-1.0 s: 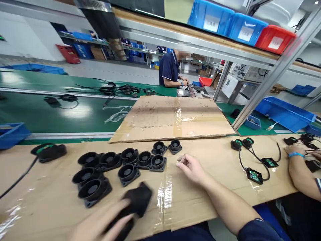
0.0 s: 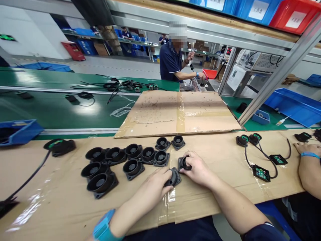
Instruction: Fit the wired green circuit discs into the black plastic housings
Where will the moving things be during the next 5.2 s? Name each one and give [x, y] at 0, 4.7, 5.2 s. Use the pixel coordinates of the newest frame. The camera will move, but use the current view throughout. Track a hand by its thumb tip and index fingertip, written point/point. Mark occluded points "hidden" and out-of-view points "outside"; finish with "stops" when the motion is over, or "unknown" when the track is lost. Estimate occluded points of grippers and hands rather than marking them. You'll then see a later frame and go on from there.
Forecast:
black housing with wired green disc: [60, 146] [47, 174] [102, 182]
black plastic housing: [173, 177] hidden [177, 162]
black plastic housing: [185, 164] hidden [189, 155]
left hand: [171, 185]/[173, 182] [31, 184]/outside [100, 192]/[89, 175]

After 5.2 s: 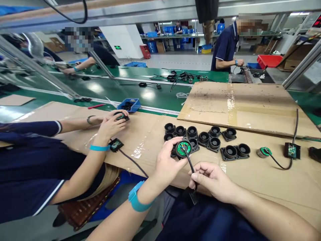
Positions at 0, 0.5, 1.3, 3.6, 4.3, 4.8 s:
black housing with wired green disc: [183, 149] [188, 155] [150, 146] [112, 177] [159, 122] [158, 121]
wired green circuit disc: [264, 152] [264, 152] hidden [266, 151] [264, 153] [257, 145]
left hand: [187, 155]/[183, 141] [189, 161]/[187, 147] [149, 147]/[143, 141] [127, 172]/[115, 180] [170, 122]/[165, 122] [227, 141]/[226, 133]
right hand: [192, 175]/[191, 180] [200, 175]/[200, 180] [150, 163]/[152, 156] [258, 151]/[260, 148] [256, 154]/[258, 147] [254, 128]/[256, 125]

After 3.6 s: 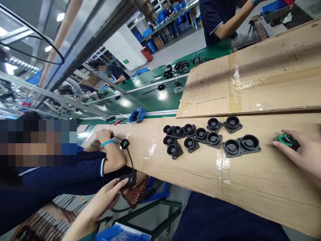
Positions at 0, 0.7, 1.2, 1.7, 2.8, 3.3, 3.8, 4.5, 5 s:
black housing with wired green disc: [128, 180] [159, 124] stops
black plastic housing: [232, 148] [232, 148] [232, 148] [232, 146] [237, 150] [232, 155] [232, 148] [232, 153] [229, 156]
wired green circuit disc: hidden [217, 87] [217, 87] [216, 85] hidden [252, 171] [247, 156] [259, 166] [234, 163]
wired green circuit disc: [286, 140] [284, 142] [272, 133] stops
left hand: [130, 179]/[126, 184] [166, 123]/[161, 125] [216, 139]/[214, 129] [247, 164]/[248, 148] [234, 155]/[233, 139] [233, 165]/[228, 146] [235, 160]/[230, 144] [236, 162]/[232, 146] [232, 163]/[232, 151]
right hand: [274, 141]/[280, 134] [273, 144]/[276, 133] [262, 111]/[267, 105] [218, 91]/[218, 78] unknown

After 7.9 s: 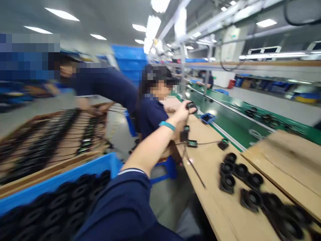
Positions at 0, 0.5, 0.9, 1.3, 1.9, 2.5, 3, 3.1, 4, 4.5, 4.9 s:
black plastic housing: [191, 108] [199, 132] stops
wired green circuit disc: [191, 106] hidden hidden hidden hidden [203, 130] stops

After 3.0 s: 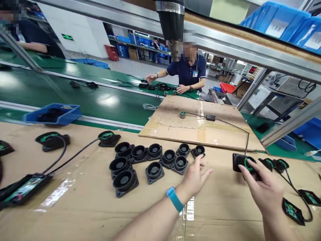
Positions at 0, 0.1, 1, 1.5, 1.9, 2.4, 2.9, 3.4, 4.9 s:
black plastic housing: [221, 171] [224, 171] [227, 173] [241, 168] [238, 173] [240, 164] hidden hidden [265, 167]
black plastic housing: [199, 151] [199, 151] [199, 151] [199, 151] [207, 163] [210, 175] [211, 170] [211, 170] [204, 169]
wired green circuit disc: [223, 169] [226, 169] [227, 171] [243, 166] [244, 173] [241, 163] hidden hidden [267, 165]
wired green circuit disc: [183, 114] [183, 114] [183, 114] [183, 114] [183, 114] [183, 114] [183, 114] [198, 126] [215, 169]
left hand: [211, 172]/[204, 156] [207, 167]/[201, 153] [223, 185]/[216, 165] [225, 170]/[223, 157] [213, 165]/[210, 157] [213, 179]/[214, 164] [214, 180]/[212, 164] [213, 178]/[212, 166] [206, 174]/[208, 163]

